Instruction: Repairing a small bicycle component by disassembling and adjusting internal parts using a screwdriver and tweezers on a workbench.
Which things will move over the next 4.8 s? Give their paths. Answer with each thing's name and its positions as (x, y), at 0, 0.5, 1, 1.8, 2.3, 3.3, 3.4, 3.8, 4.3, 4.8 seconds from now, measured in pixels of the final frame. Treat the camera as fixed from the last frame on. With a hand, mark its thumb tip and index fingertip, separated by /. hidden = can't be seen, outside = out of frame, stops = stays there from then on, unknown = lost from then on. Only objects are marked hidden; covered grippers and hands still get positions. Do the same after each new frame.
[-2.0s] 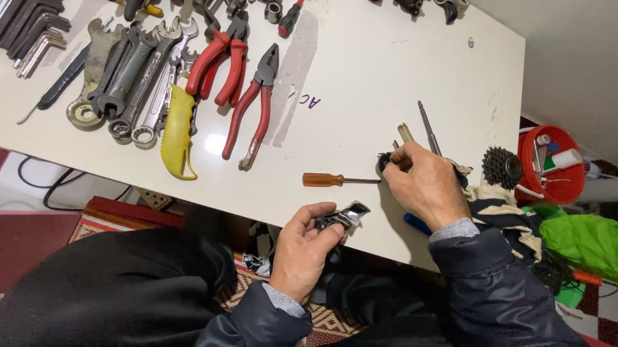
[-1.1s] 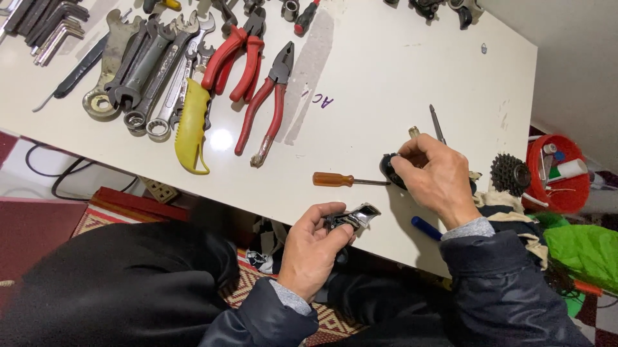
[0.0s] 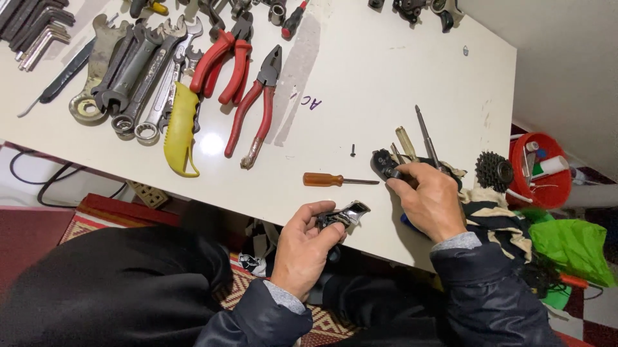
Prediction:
black shifter cover with clamp ring: (387, 166) (375, 158) (383, 158) (382, 161) (381, 163) (389, 205) (386, 209) (384, 220) (375, 225) (375, 222)
left hand: (342, 227)/(336, 206) (343, 227)/(337, 208) (345, 229)/(338, 209) (342, 228)/(338, 208) (343, 227)/(338, 209) (342, 240)/(337, 202) (344, 241)/(339, 201) (352, 245)/(343, 200) (353, 245)/(347, 203) (346, 248)/(348, 202)
right hand: (393, 179)/(396, 170) (387, 166)/(381, 164) (395, 168)/(391, 170) (394, 168)/(388, 171) (391, 173)/(384, 176) (404, 221)/(397, 203) (402, 227)/(397, 208) (404, 233)/(400, 221) (395, 236)/(393, 225) (396, 232)/(392, 220)

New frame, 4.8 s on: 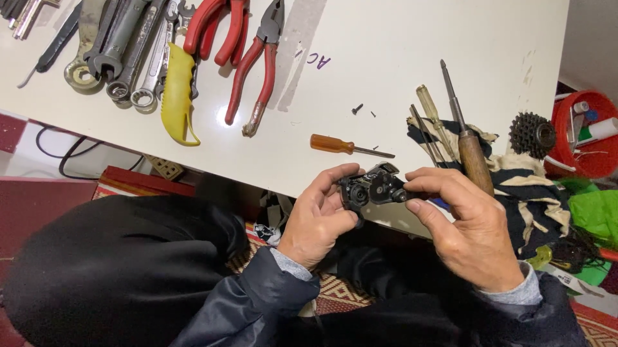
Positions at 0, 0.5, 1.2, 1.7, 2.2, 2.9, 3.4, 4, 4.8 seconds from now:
black shifter cover with clamp ring: (385, 188) (396, 183) (383, 192) (369, 194) stops
left hand: (356, 217)/(359, 169) (357, 199)/(349, 172) (356, 207)/(349, 169) (358, 220)/(357, 169) (366, 216)/(358, 169) (365, 217)/(357, 168) (366, 218)/(357, 169) (362, 210)/(361, 169) (362, 205)/(363, 178)
right hand: (410, 201)/(407, 187) (421, 198)/(419, 181) (408, 204)/(404, 190) (395, 205)/(390, 192) (394, 206)/(389, 192) (395, 206)/(390, 193) (394, 206)/(388, 195) (395, 203)/(386, 194) (399, 203)/(384, 191)

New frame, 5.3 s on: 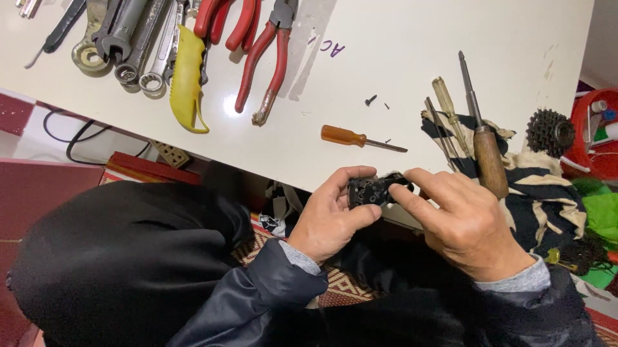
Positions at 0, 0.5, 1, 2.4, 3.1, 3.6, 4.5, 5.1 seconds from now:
left hand: (379, 208)/(376, 173) (377, 204)/(377, 172) (376, 204)/(377, 171) (371, 198)/(376, 178) (373, 203)/(376, 175) stops
right hand: (431, 191)/(395, 188) (421, 190)/(396, 188) (420, 192)/(393, 187) (407, 195)/(390, 189) (406, 200)/(403, 176) (404, 200)/(401, 171) stops

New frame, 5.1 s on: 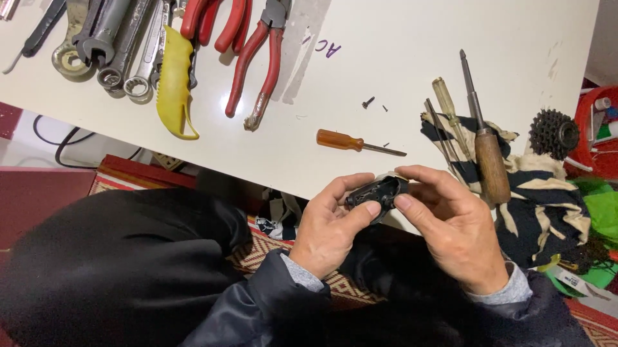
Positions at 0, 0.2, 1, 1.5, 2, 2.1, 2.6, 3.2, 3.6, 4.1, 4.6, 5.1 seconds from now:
black and silver shifter body: (374, 190) (374, 186) (380, 193) (383, 197) (385, 197) (385, 198) (374, 196) (372, 199) (368, 196) (363, 195) (360, 187) (371, 195)
black shifter cover with clamp ring: (380, 195) (380, 192) (384, 201) (387, 206) (389, 206) (389, 206) (379, 199) (378, 202) (374, 199) (370, 196) (362, 190) (363, 193)
left hand: (376, 207)/(375, 179) (376, 206)/(373, 173) (360, 193)/(371, 176) (365, 201)/(374, 180) (369, 205)/(375, 180) (369, 205)/(376, 180) (382, 213)/(373, 183) (380, 217)/(372, 179) (375, 213)/(367, 175) (370, 206)/(369, 175) (358, 195)/(359, 164) (363, 200)/(370, 177)
right hand: (400, 203)/(399, 172) (401, 198)/(408, 181) (400, 195)/(403, 192) (401, 199)/(408, 199) (400, 200)/(405, 199) (400, 200)/(405, 201) (394, 201)/(397, 199) (392, 204)/(393, 202) (389, 201)/(391, 192) (382, 200)/(383, 188) (376, 213)/(376, 184) (379, 219)/(386, 197)

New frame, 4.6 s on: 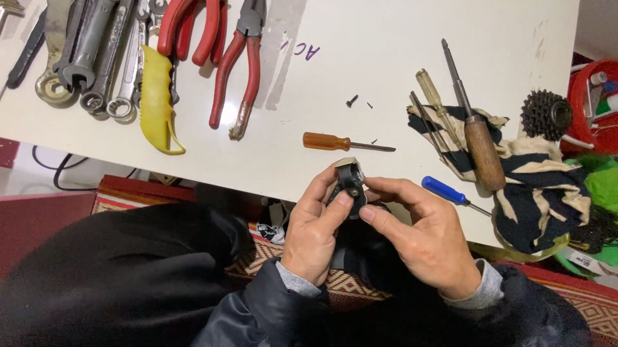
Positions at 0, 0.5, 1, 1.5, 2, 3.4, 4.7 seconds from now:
black and silver shifter body: (349, 187) (359, 194) (358, 195) (358, 190) (367, 211) (366, 187) (371, 189)
black shifter cover with clamp ring: (351, 190) (351, 193) (351, 193) (358, 194) (359, 199) (372, 191) (377, 194)
left hand: (346, 195)/(346, 164) (351, 200)/(359, 176) (351, 199)/(361, 173) (357, 200)/(360, 173) (353, 202)/(374, 195) (369, 215)/(358, 174) (353, 200)/(364, 180)
right hand: (365, 212)/(364, 183) (369, 218)/(373, 195) (368, 218)/(374, 191) (373, 215)/(371, 181) (383, 200)/(378, 179) (385, 202)/(375, 184) (392, 193)/(396, 171)

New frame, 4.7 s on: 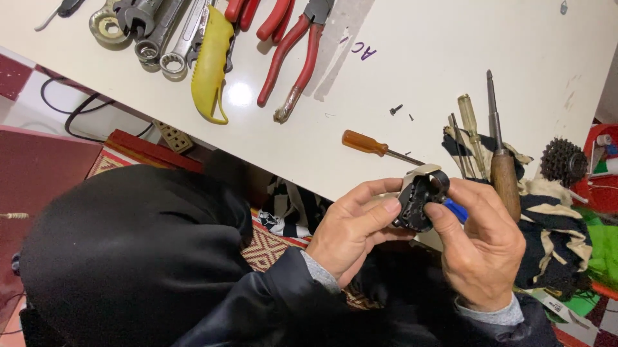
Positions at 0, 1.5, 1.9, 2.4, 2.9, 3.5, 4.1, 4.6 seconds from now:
black and silver shifter body: (413, 196) (410, 205) (411, 206) (407, 207) (405, 198) (401, 200) (398, 198) (407, 208)
black shifter cover with clamp ring: (419, 202) (416, 212) (417, 212) (411, 213) (412, 202) (407, 205) (399, 206) (401, 214)
left hand: (396, 203)/(405, 186) (396, 203)/(408, 185) (398, 204)/(409, 186) (395, 206)/(404, 187) (404, 222)/(404, 176) (399, 218)/(406, 177) stops
right hand: (433, 204)/(442, 183) (430, 212)/(431, 193) (430, 213)/(430, 193) (425, 213)/(424, 192) (419, 214)/(423, 190) (417, 219)/(419, 186) (411, 219)/(410, 194) (419, 223)/(416, 194)

